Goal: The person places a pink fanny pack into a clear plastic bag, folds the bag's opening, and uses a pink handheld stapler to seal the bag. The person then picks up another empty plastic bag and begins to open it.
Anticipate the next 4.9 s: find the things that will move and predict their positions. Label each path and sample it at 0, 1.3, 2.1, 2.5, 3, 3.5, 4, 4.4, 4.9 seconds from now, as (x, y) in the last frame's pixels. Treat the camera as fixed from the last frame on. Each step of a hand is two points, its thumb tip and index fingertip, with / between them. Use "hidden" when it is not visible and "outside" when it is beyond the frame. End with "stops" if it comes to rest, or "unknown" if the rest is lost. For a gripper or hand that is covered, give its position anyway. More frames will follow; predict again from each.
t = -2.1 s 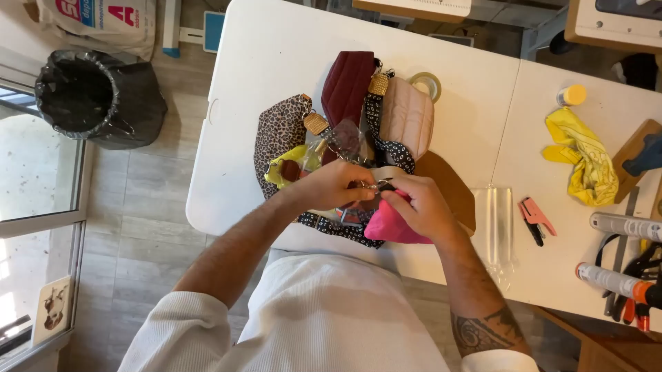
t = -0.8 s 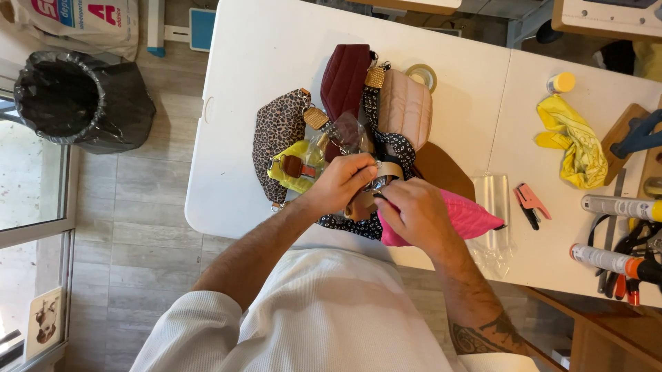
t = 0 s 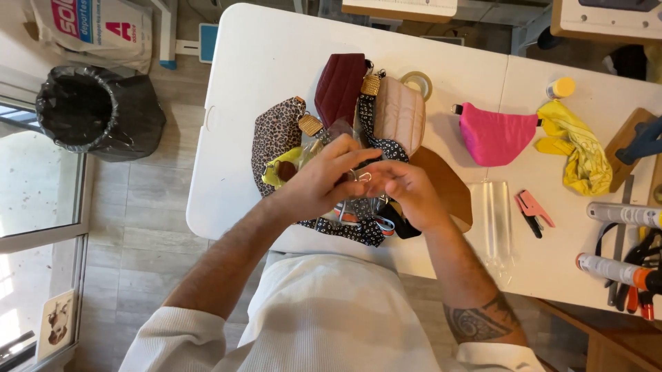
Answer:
tan strap with maroon leather ends: (370, 182) (434, 179) (426, 167) (492, 166) (494, 151) (412, 178) (402, 192) (435, 172) (398, 186)
left hand: (368, 186)/(380, 153) (357, 178)/(371, 172) (400, 170)/(425, 148) (387, 223)/(404, 189) (385, 236)/(395, 181) (396, 188)/(404, 185) (393, 172)/(425, 180) (401, 200)/(395, 212) (350, 210)/(355, 215)
right hand: (387, 183)/(366, 170) (479, 211)/(445, 199) (465, 205)/(425, 203) outside outside/(607, 196) (456, 171)/(454, 178) (411, 210)/(403, 228) (478, 179)/(459, 153) (404, 202)/(425, 185)

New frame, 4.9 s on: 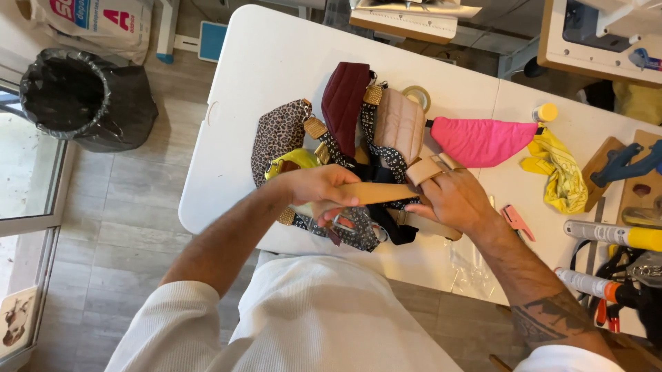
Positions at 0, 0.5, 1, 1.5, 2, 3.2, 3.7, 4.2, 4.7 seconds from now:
tan strap with maroon leather ends: (403, 184) (404, 228) (418, 176) (388, 186) (368, 197) (402, 215) (395, 190) (378, 199) (360, 228)
left hand: (358, 204)/(361, 210) (348, 201)/(398, 167) (391, 228)/(401, 227) (359, 205)/(366, 221) (291, 141)/(365, 167) (362, 195)/(380, 190) (391, 223)/(404, 220) (367, 189)/(383, 192) (372, 250)/(369, 209)
right hand: (407, 200)/(428, 186) (410, 234)/(406, 253) (420, 165)/(407, 155) (377, 196)/(395, 183) (385, 228)/(397, 239) (422, 229)/(411, 247) (387, 190)/(378, 177) (386, 208)/(364, 192) (353, 232)/(354, 234)

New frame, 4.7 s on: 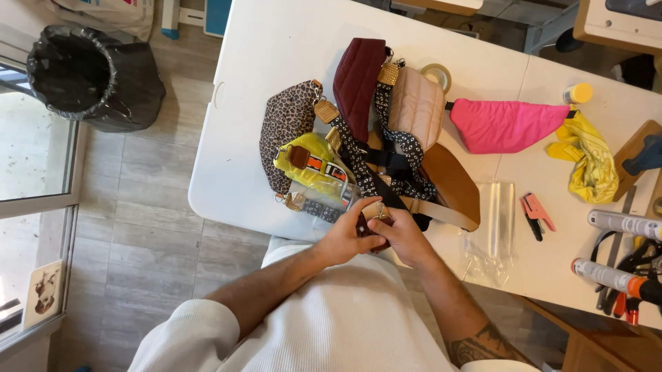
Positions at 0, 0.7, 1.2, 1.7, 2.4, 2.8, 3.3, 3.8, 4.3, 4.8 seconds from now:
pink fanny pack: (505, 125) (505, 125) (505, 125) (505, 125) (505, 125) (505, 125) (523, 116) (514, 210) (424, 218) (420, 196)
tan strap with maroon leather ends: (372, 219) (373, 226) (367, 224) (385, 224) (398, 213) (354, 223) (348, 240) (382, 201) (346, 207) (344, 191)
left hand: (385, 242)/(383, 199) (382, 238)/(384, 203) (377, 232)/(380, 204) (398, 223)/(396, 198) (407, 217)/(400, 202) (359, 225)/(356, 212) (357, 234)/(355, 230) (397, 218)/(404, 193) (355, 229)/(362, 217) (364, 206)/(361, 188)
right hand: (365, 223)/(366, 226) (383, 226)/(387, 217) (388, 225)/(394, 216) (384, 232)/(384, 231) (396, 230)/(401, 221) (459, 140)/(487, 119) (506, 125)/(512, 114) (591, 217)/(592, 205) (475, 195)/(472, 183) (477, 168)/(475, 157)

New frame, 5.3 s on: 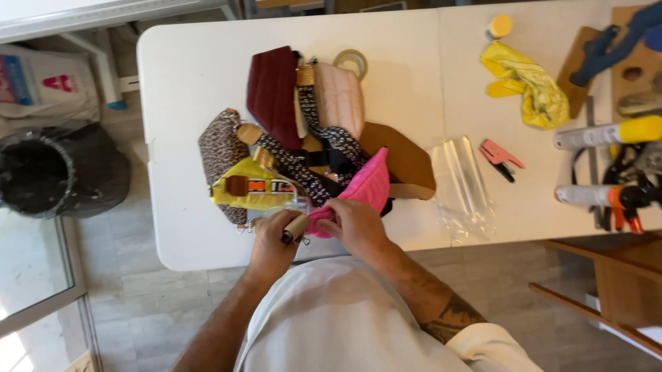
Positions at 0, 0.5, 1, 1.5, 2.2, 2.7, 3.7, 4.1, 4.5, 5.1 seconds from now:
pink fanny pack: (360, 193) (361, 190) (327, 196) (327, 182) (337, 188) (325, 208) (332, 201) (329, 201) (333, 225) (349, 221)
tan strap with maroon leather ends: (295, 227) (289, 216) (241, 209) (305, 213) (292, 187) (309, 190) hidden hidden hidden hidden
left hand: (302, 229)/(306, 217) (299, 224)/(301, 208) (251, 225)/(250, 212) (308, 211)/(306, 200) (296, 198)/(296, 184) (304, 200)/(306, 189) (334, 224)/(346, 207) (304, 198)/(308, 193) (327, 189)/(329, 185) (353, 191)/(350, 196)
right hand: (315, 223)/(324, 207) (334, 210)/(331, 200) (369, 176)/(371, 174) (328, 190)/(330, 186) (328, 215)/(327, 210) (328, 212)/(327, 212) (340, 227)/(339, 225) (380, 207)/(375, 200) (354, 180)/(361, 162) (365, 179)/(365, 177)

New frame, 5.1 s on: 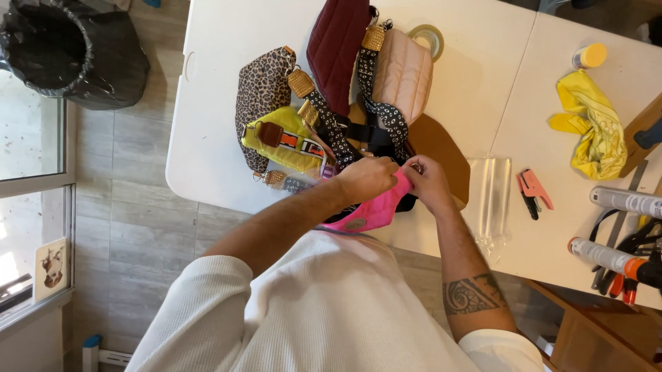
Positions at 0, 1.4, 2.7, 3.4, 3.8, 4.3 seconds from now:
pink fanny pack: (370, 207) (363, 167) (492, 246) (562, 269) (566, 259) (583, 246)
clear plastic bag: (487, 205) (487, 205) (487, 205) (487, 205) (519, 214) (578, 158)
left hand: (389, 180)/(384, 184) (353, 195)/(348, 196) (492, 250)/(492, 220) (496, 191)/(493, 195) (506, 201)/(513, 205) (592, 161)/(602, 163)
right hand: (402, 170)/(402, 168) (357, 195)/(361, 177) (496, 255)/(516, 232) (579, 277)/(587, 254) (582, 265)/(587, 245) (600, 252)/(615, 234)

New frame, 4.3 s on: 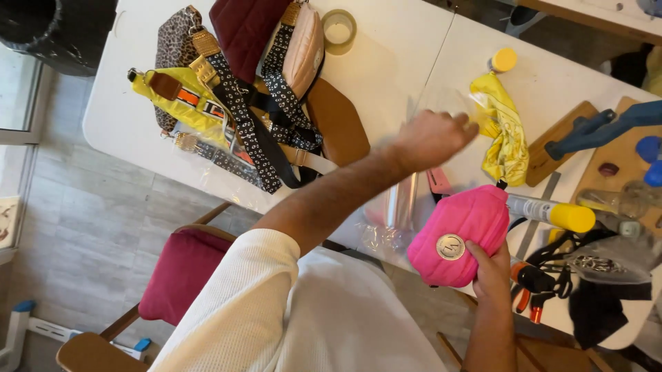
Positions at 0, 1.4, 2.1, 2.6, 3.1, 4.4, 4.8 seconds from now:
pink fanny pack: (459, 237) (399, 183) stops
clear plastic bag: (429, 129) (288, 205) (330, 170) (346, 170) (331, 159) (340, 141) (339, 134)
left hand: (449, 138)/(458, 141) (231, 177)/(235, 172) (319, 134)/(318, 134) (321, 161)/(334, 138) (342, 221)/(366, 212) (338, 162)/(346, 157) (356, 176)/(360, 173)
right hand: (466, 240)/(487, 225) (355, 193)/(357, 185) (350, 173)/(346, 173) (371, 188)/(376, 185) (359, 162)/(361, 139) (345, 192)/(342, 178) (402, 170)/(426, 174)

